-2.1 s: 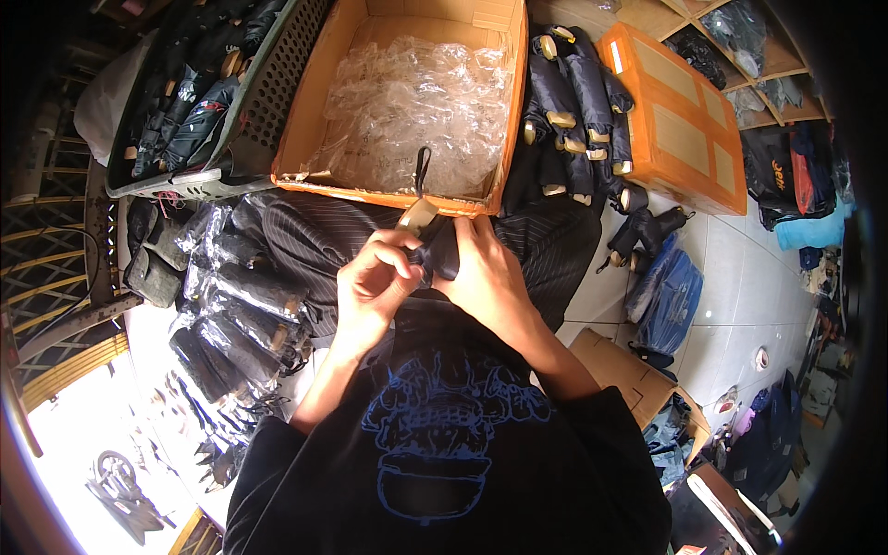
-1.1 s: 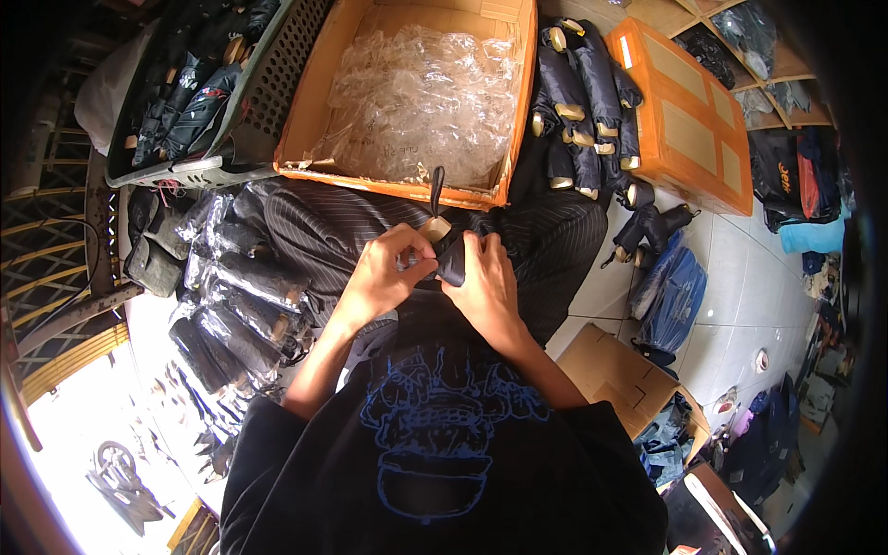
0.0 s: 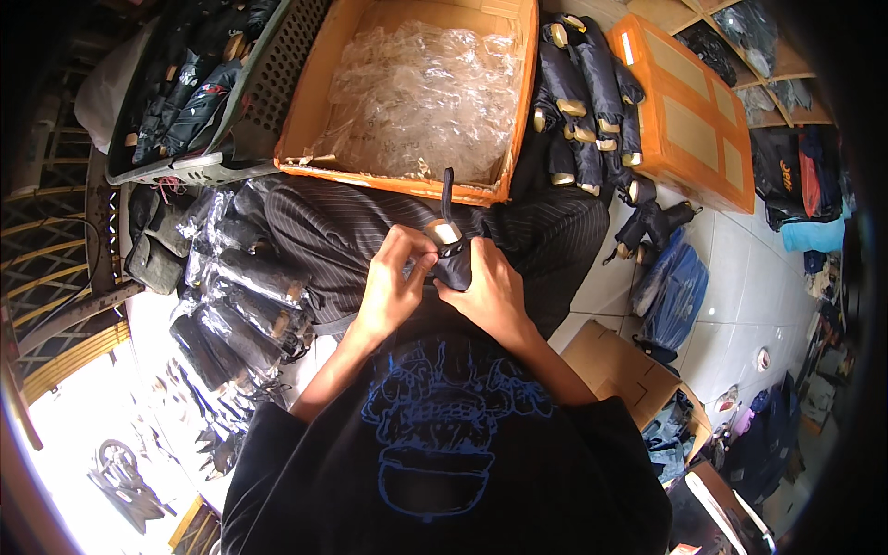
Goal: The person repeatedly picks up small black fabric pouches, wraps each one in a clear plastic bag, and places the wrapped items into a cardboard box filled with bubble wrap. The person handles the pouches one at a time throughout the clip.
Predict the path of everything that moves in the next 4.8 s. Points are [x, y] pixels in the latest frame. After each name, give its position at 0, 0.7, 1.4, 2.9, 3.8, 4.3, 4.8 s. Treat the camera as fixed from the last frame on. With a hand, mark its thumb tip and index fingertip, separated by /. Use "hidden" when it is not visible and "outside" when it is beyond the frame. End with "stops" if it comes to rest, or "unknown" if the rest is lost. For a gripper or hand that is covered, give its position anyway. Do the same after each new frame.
left hand: [434, 258]/[431, 250] [426, 269]/[424, 267] [425, 273]/[423, 270] [439, 260]/[437, 264] [442, 267]/[440, 262] [437, 272]/[448, 246] [434, 269]/[435, 262]

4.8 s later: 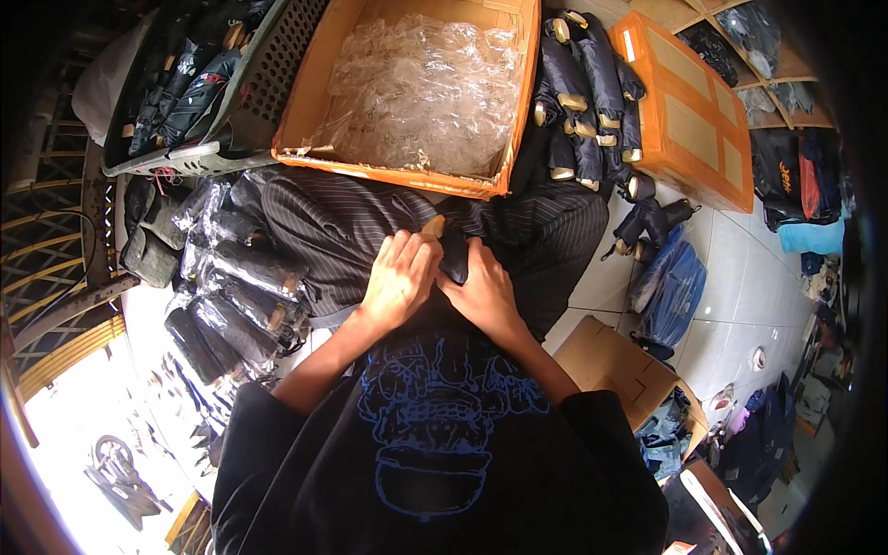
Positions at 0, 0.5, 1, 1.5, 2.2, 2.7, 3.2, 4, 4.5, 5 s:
folded black umbrella in sleeve: [452, 254] [450, 252] [446, 267] [447, 264] [443, 271] [450, 255] [451, 265] [445, 286] [447, 299] [436, 307]
left hand: [432, 262]/[433, 255] [429, 259]/[431, 253] [447, 248]/[452, 232] [433, 263]/[432, 256] [433, 265]/[432, 233] [440, 252]/[438, 233] [438, 257]/[443, 244] [417, 279]/[433, 266] [424, 289]/[428, 276] [410, 299]/[429, 291]
right hand: [439, 274]/[464, 242] [447, 277]/[466, 241] [443, 287]/[459, 252] [442, 285]/[464, 258] [445, 291]/[460, 260] [452, 273]/[466, 231] [451, 271]/[461, 238] [457, 296]/[443, 263] [456, 310]/[437, 278] [450, 310]/[430, 283]

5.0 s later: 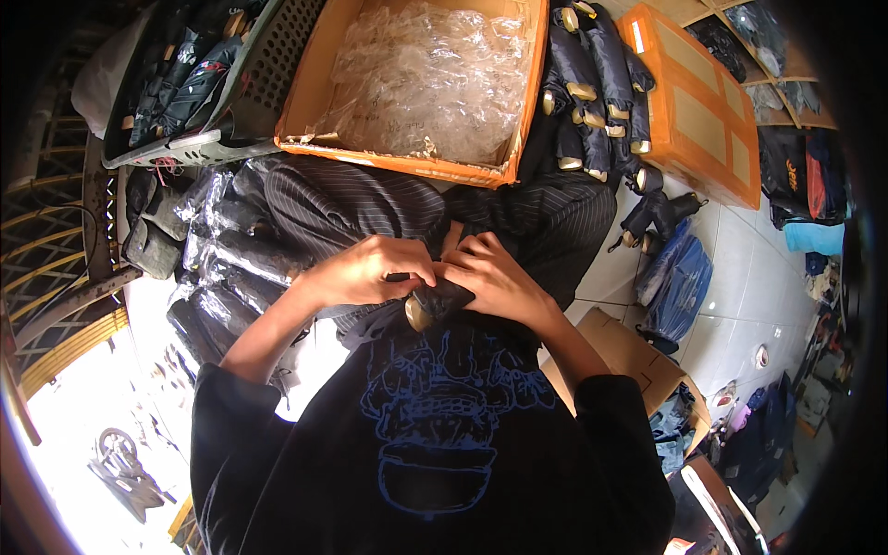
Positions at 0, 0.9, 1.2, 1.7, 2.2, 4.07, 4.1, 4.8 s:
folded black umbrella in sleeve: [443, 297] [445, 303] [446, 295] [457, 231] [436, 182] [523, 236] [525, 238] [531, 204]
clear plastic bag: hidden hidden hidden hidden hidden [420, 101] [420, 100] [433, 67]
left hand: [416, 289]/[435, 281] [427, 292]/[434, 280] [430, 291]/[432, 279] [450, 270]/[453, 237] [428, 216]/[426, 184] [414, 146]/[424, 115] [414, 145]/[424, 115] [392, 68]/[425, 73]
right hand: [456, 300]/[436, 272] [455, 302]/[441, 278] [455, 292]/[437, 264] [480, 235]/[467, 195] [441, 276]/[458, 199] [534, 221]/[508, 222] [534, 222]/[508, 224] [551, 200]/[509, 156]

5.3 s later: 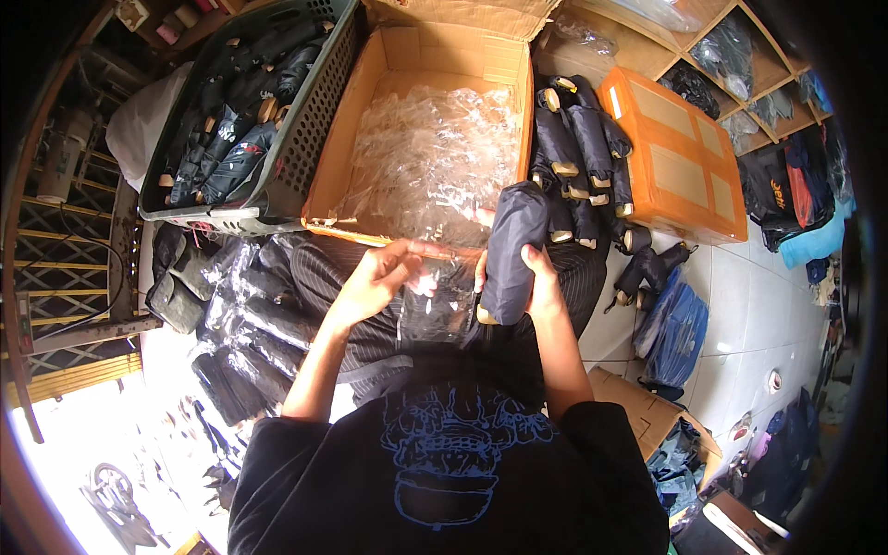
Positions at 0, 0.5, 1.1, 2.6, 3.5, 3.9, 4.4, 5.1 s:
folded black umbrella in sleeve: [512, 254] [480, 292] [485, 315] [496, 323] [496, 327] [493, 332] [488, 323] [480, 317]
clear plastic bag: [434, 296] [430, 296] [418, 272] [465, 241] [423, 222] [425, 221] [426, 225] [423, 229]
left hand: [415, 257]/[431, 243] [433, 240]/[427, 242] [409, 187]/[398, 188] [452, 280]/[452, 273] [456, 291]/[459, 278] [464, 300]/[468, 287] [456, 301]/[451, 303] [460, 287]/[466, 285]
right hand: [525, 253]/[478, 221] [484, 311]/[448, 279] [488, 325]/[453, 308] [504, 326]/[467, 301] [475, 331]/[481, 274] [478, 322]/[476, 285] [476, 319]/[477, 288] [510, 293]/[461, 291]

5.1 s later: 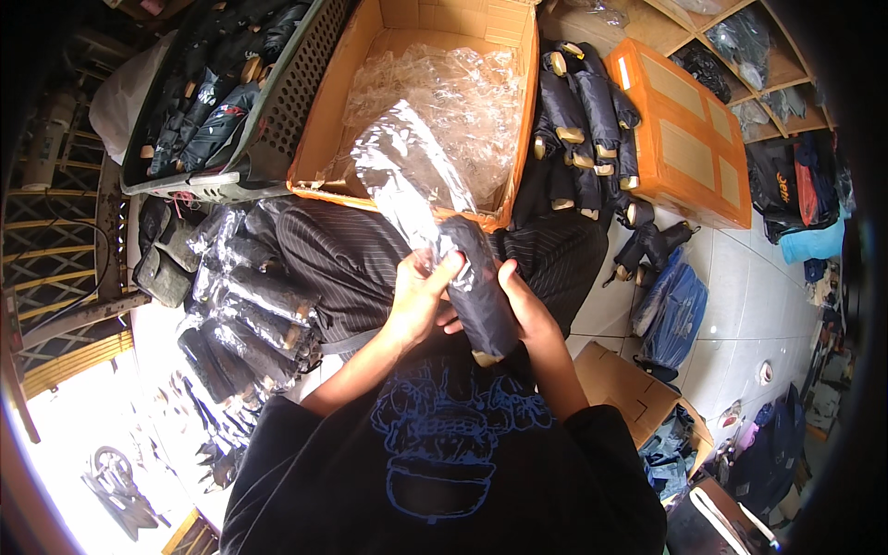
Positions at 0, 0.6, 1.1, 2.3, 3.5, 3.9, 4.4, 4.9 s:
folded black umbrella in sleeve: [476, 289] [436, 254] [418, 228] [350, 228] [359, 220] [336, 219] [262, 271] [234, 230]
clear plastic bag: [416, 191] [406, 205] [415, 225] [350, 228] [359, 220] [336, 219] [262, 271] [234, 230]
left hand: [456, 256]/[462, 253] [435, 220]/[442, 213] [449, 246]/[443, 234] [394, 228]/[364, 216] [389, 213]/[383, 198] [372, 208]/[376, 196] [292, 252]/[289, 251] [252, 228]/[241, 222]
right hand: [509, 264]/[456, 259] [461, 322]/[446, 266] [436, 306]/[455, 241] [429, 299]/[430, 293] [436, 296]/[437, 274] [452, 288]/[451, 282] [388, 286]/[377, 261] [438, 269]/[429, 261]

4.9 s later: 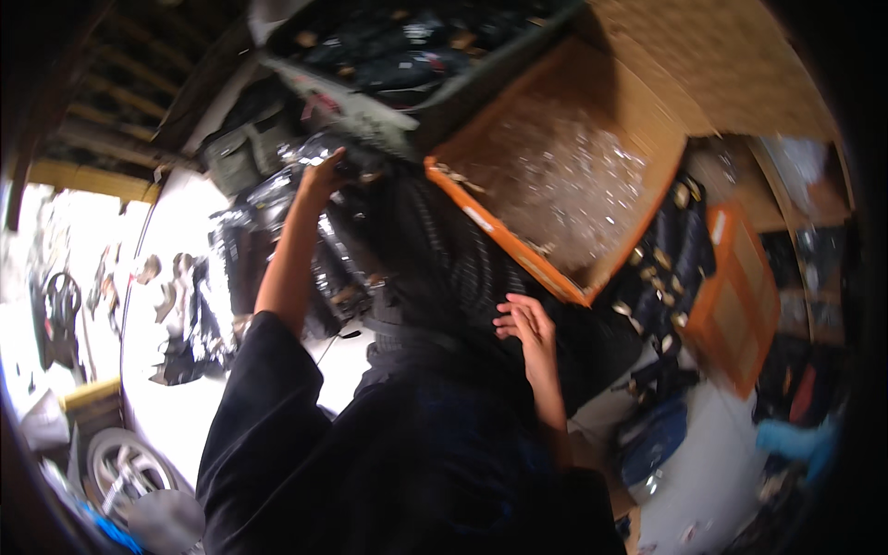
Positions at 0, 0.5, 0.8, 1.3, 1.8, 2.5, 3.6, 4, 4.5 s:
folded black umbrella in sleeve: [340, 164] [338, 166] [358, 164] [376, 168] stops
clear plastic bag: [340, 164] [338, 166] [358, 164] [376, 168] stops
folded black umbrella in sleeve: [667, 230] [667, 230] [661, 226] [640, 266] [574, 253] [562, 278] [540, 279] stops
left hand: [351, 172]/[343, 159] [343, 157]/[316, 167] [388, 170]/[372, 184] [556, 247]/[556, 244] [567, 225]/[573, 235] [530, 312]/[536, 302] [499, 314]/[504, 304] [494, 309]/[495, 303] [495, 306]/[493, 302]
right hand: [516, 310]/[510, 298] [659, 262]/[669, 257] [645, 228]/[668, 237] [630, 285]/[636, 273] [544, 312]/[583, 273] [527, 327]/[560, 302] [521, 334]/[530, 312] [518, 333]/[526, 310] [509, 334]/[529, 308]

